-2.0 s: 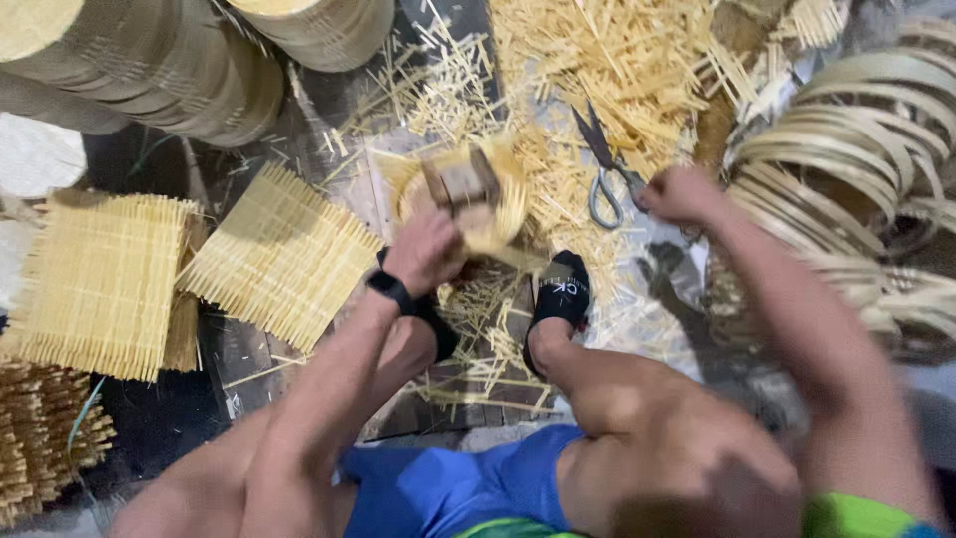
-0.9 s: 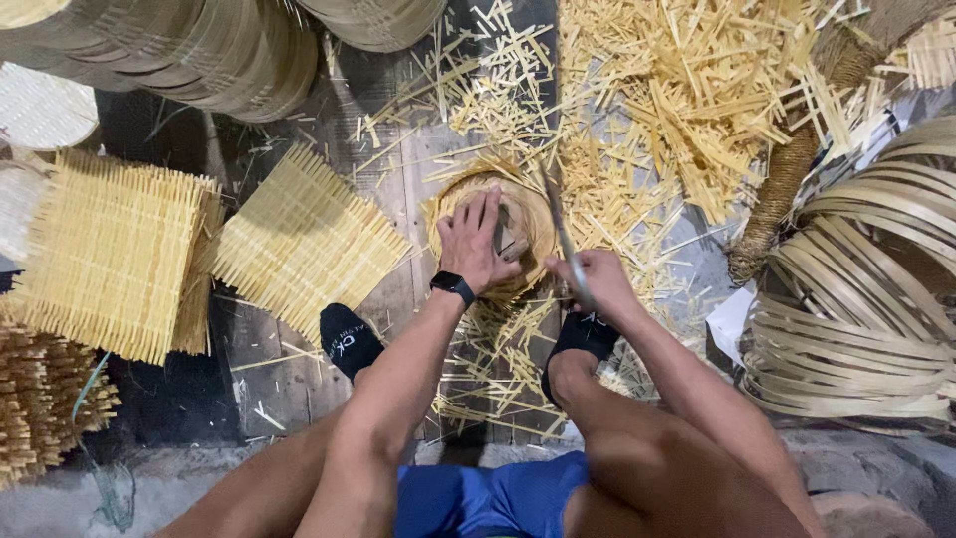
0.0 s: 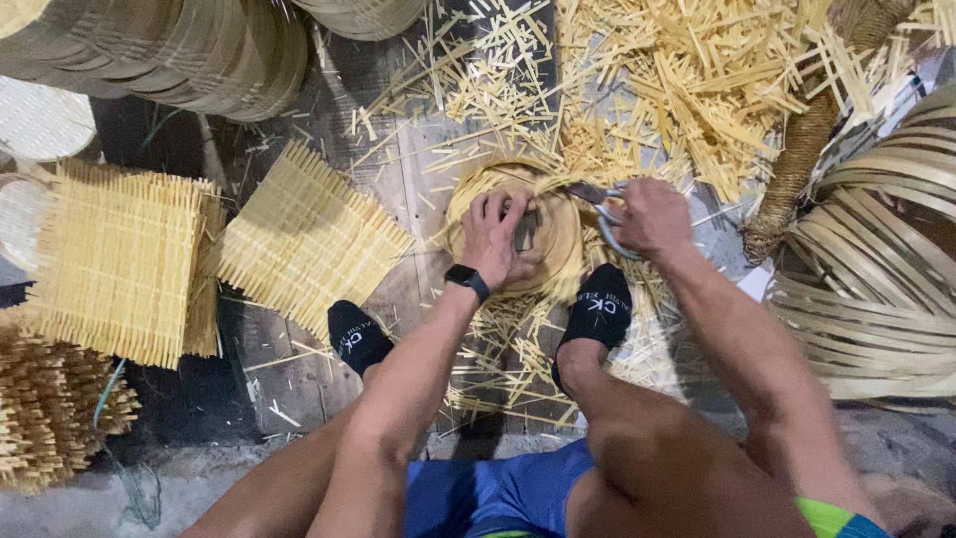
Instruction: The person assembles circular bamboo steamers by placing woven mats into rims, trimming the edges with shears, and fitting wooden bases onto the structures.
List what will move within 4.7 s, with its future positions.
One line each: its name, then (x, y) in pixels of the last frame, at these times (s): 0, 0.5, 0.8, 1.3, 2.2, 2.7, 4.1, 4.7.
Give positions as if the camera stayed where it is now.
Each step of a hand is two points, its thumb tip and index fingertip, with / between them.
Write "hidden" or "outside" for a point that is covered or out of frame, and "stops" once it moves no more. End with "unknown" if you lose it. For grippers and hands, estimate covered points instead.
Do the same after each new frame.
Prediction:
large metal shears: (600, 200) (611, 203) (598, 195) (620, 202) (599, 199) (584, 190) (615, 188) (682, 175)
round wooden mold with block handle: (514, 229) (512, 229) (516, 230) (511, 229) (509, 229) (515, 231) (502, 242) (506, 253)
round woven bamboo tray with rim: (514, 229) (512, 229) (516, 230) (511, 229) (509, 229) (515, 229) (502, 242) (506, 250)
left hand: (528, 270)/(527, 194) (532, 254)/(511, 187) (556, 229)/(498, 197) (552, 254)/(521, 200) (553, 246)/(483, 201) (543, 266)/(511, 191) (521, 292)/(539, 243) (502, 177)/(496, 172)
right hand: (611, 208)/(638, 196) (629, 214)/(643, 212) (612, 207)/(633, 198) (629, 215)/(649, 210) (608, 218)/(638, 199) (599, 213)/(629, 207) (636, 203)/(647, 208) (570, 237)/(573, 230)

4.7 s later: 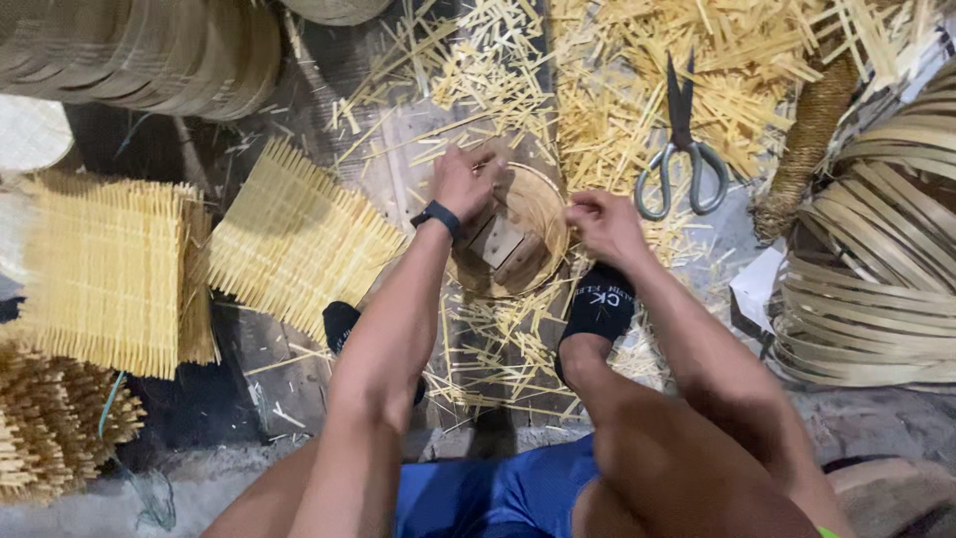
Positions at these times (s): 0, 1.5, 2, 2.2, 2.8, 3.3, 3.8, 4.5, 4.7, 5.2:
round wooden mold with block handle: (505, 233) (503, 233) (496, 228) (537, 208) (553, 196) (656, 213) (662, 206) (635, 207) (611, 206) (509, 178)
round woven bamboo tray with rim: (505, 230) (502, 234) (495, 229) (516, 192) (527, 175) (475, 179) outside outside outside outside
left hand: (496, 154)/(491, 148) (466, 271)/(476, 265) (464, 267)/(469, 262) (488, 245)/(482, 221) (481, 166)/(486, 146) (533, 219)/(517, 181) (390, 22)/outside outside outside (406, 192)/(391, 186)
right hand: (572, 213)/(575, 205) (567, 249)/(568, 253) (555, 243)/(569, 238) (535, 255)/(560, 197) (549, 241)/(557, 212) (668, 253)/(663, 244) (673, 245)/(668, 217) (650, 243)/(650, 210) (634, 243)/(623, 212) (579, 184)/(553, 190)

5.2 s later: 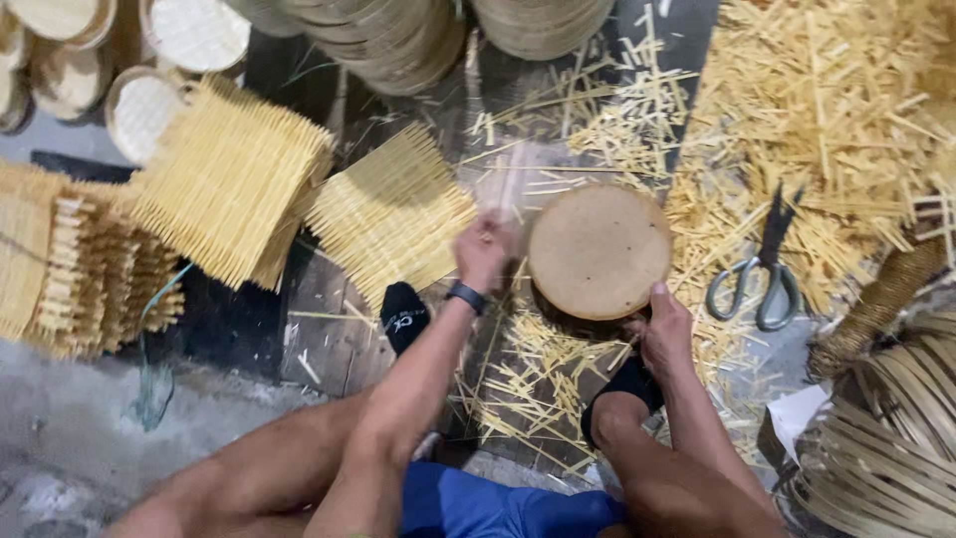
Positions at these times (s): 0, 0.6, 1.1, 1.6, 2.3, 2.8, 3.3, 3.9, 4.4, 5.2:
square woven bamboo mat: (393, 214) (407, 202) (599, 251) (590, 254) (599, 229) (629, 229) stops
bunch of bamboo rim hoops: (881, 471) (881, 471) (881, 471) (881, 471) (881, 471) (881, 471) outside outside outside outside
left hand: (493, 226)/(480, 215) (370, 228)/(343, 223) (531, 241)/(524, 225) (525, 247)/(511, 227) (570, 316)/(610, 266) (618, 287)/(631, 242) (607, 266)/(609, 232) (599, 263)/(599, 232) (601, 253)/(602, 222) (722, 291)/(729, 251)
right hand: (665, 282)/(632, 277) (659, 294)/(640, 296) (687, 284)/(670, 273) (653, 290)/(660, 288) (739, 310)/(757, 302) outside outside outside outside outside

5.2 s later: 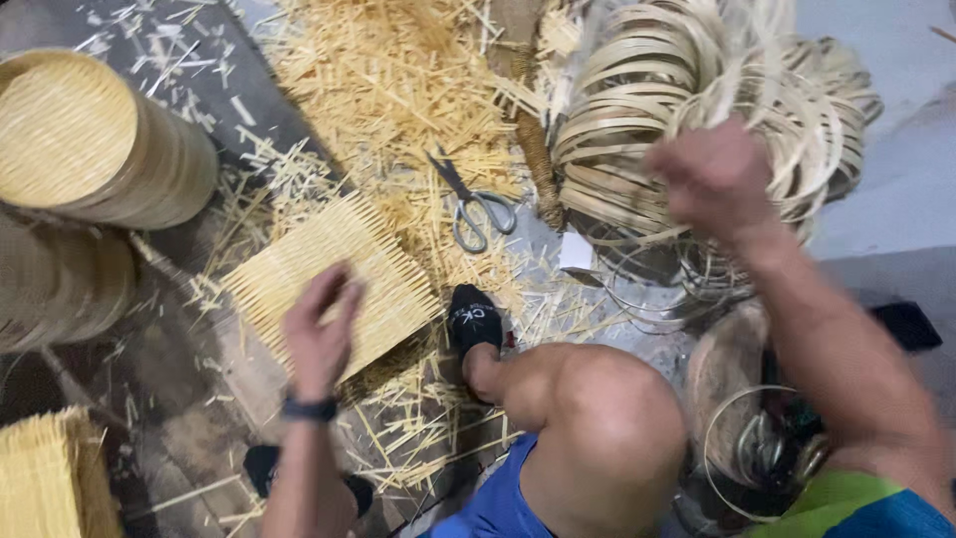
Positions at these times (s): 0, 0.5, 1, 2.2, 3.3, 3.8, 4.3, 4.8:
thin bamboo rim hoop: hidden (451, 232) (373, 225) (364, 325) (310, 299) (331, 309) (334, 310) (338, 306)
bunch of bamboo rim hoops: (747, 127) (747, 146) (745, 152) (572, 239) (572, 239) hidden hidden hidden
left hand: (361, 286)/(346, 260) (350, 234)/(381, 225) (362, 289)/(372, 277) (206, 282)/(282, 310) (235, 328)/(231, 319) (278, 347)/(268, 346) stops
right hand: (662, 158)/(654, 170) (711, 204)/(703, 223) (727, 173)/(740, 171) (265, 293)/(264, 283) (358, 260)/(360, 251) (376, 265)/(377, 258) (377, 265)/(379, 258) (385, 264)/(389, 259)

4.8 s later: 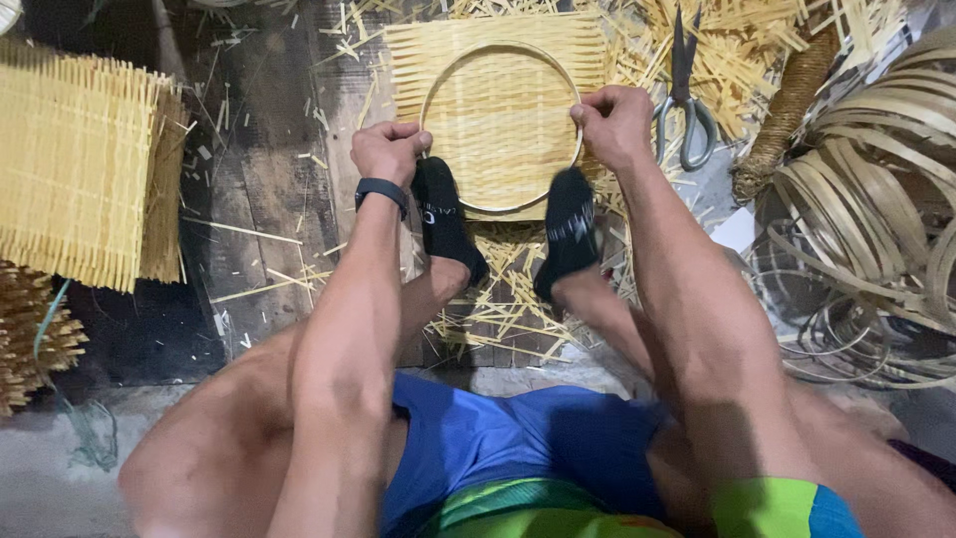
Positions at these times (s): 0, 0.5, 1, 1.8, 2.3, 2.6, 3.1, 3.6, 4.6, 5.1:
large metal shears: (680, 99) (680, 99) (680, 99) (680, 99) (680, 99) (673, 96) (668, 147) (573, 153) (596, 147) (582, 129)
round wooden mold with block handle: hidden hidden hidden hidden (496, 72) (488, 121) (501, 125) (496, 130) (506, 141) (505, 148)
square woven bamboo mat: (497, 117) (504, 115) (514, 107) (500, 145) (506, 102) (492, 119) (498, 122) (493, 125) (509, 141) (508, 148)
thin bamboo rim hoop: (500, 127) (513, 139) (516, 128) (500, 146) (501, 109) (492, 123) (501, 125) (496, 130) (506, 141) (505, 148)
left hand: (424, 138)/(414, 130) (476, 76)/(471, 51) (499, 47)/(496, 46) (487, 59)/(472, 78) (482, 127)/(473, 113) (486, 206)/(472, 173) (528, 169)/(513, 86) (512, 176)/(518, 99) (549, 144)/(495, 102) (544, 167)/(517, 109)
right hand: (578, 111)/(584, 108) (479, 202)/(496, 130) (492, 157)/(497, 107) (542, 59)/(543, 103) (725, 66)/(751, 95) (649, 150)/(677, 139) (640, 193)/(647, 190) (563, 173)/(567, 195) (601, 164)/(620, 164) (595, 145)/(623, 137)

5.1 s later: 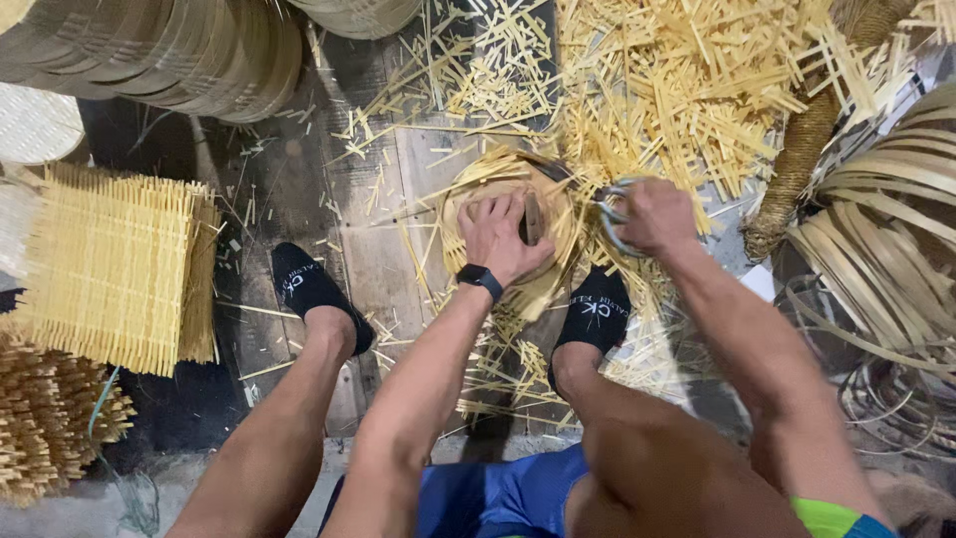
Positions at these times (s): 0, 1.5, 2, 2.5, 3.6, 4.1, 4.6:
large metal shears: (595, 191) (599, 197) (585, 193) (577, 191) (573, 193) (695, 164) (696, 164)
round wooden mold with block handle: (508, 224) (502, 229) (511, 232) (502, 231) (505, 236) (502, 241) (517, 247)
square woven bamboo mat: (511, 224) (499, 229) (508, 229) (502, 228) (505, 236) (502, 241) (517, 247)
thin bamboo rim hoop: (508, 224) (502, 229) (511, 232) (502, 231) (505, 236) (502, 241) (517, 247)
left hand: (548, 242)/(519, 186) (545, 251)/(483, 190) (511, 262)/(502, 186) (499, 272)/(533, 200) (541, 277)/(537, 211) (469, 182)/(458, 170) (511, 177)/(502, 179)
right hand: (610, 207)/(641, 196) (605, 212)/(637, 198) (604, 208)/(634, 189) (596, 201)/(622, 187) (598, 201)/(623, 197) (668, 198)/(678, 197) (567, 226)/(575, 234)

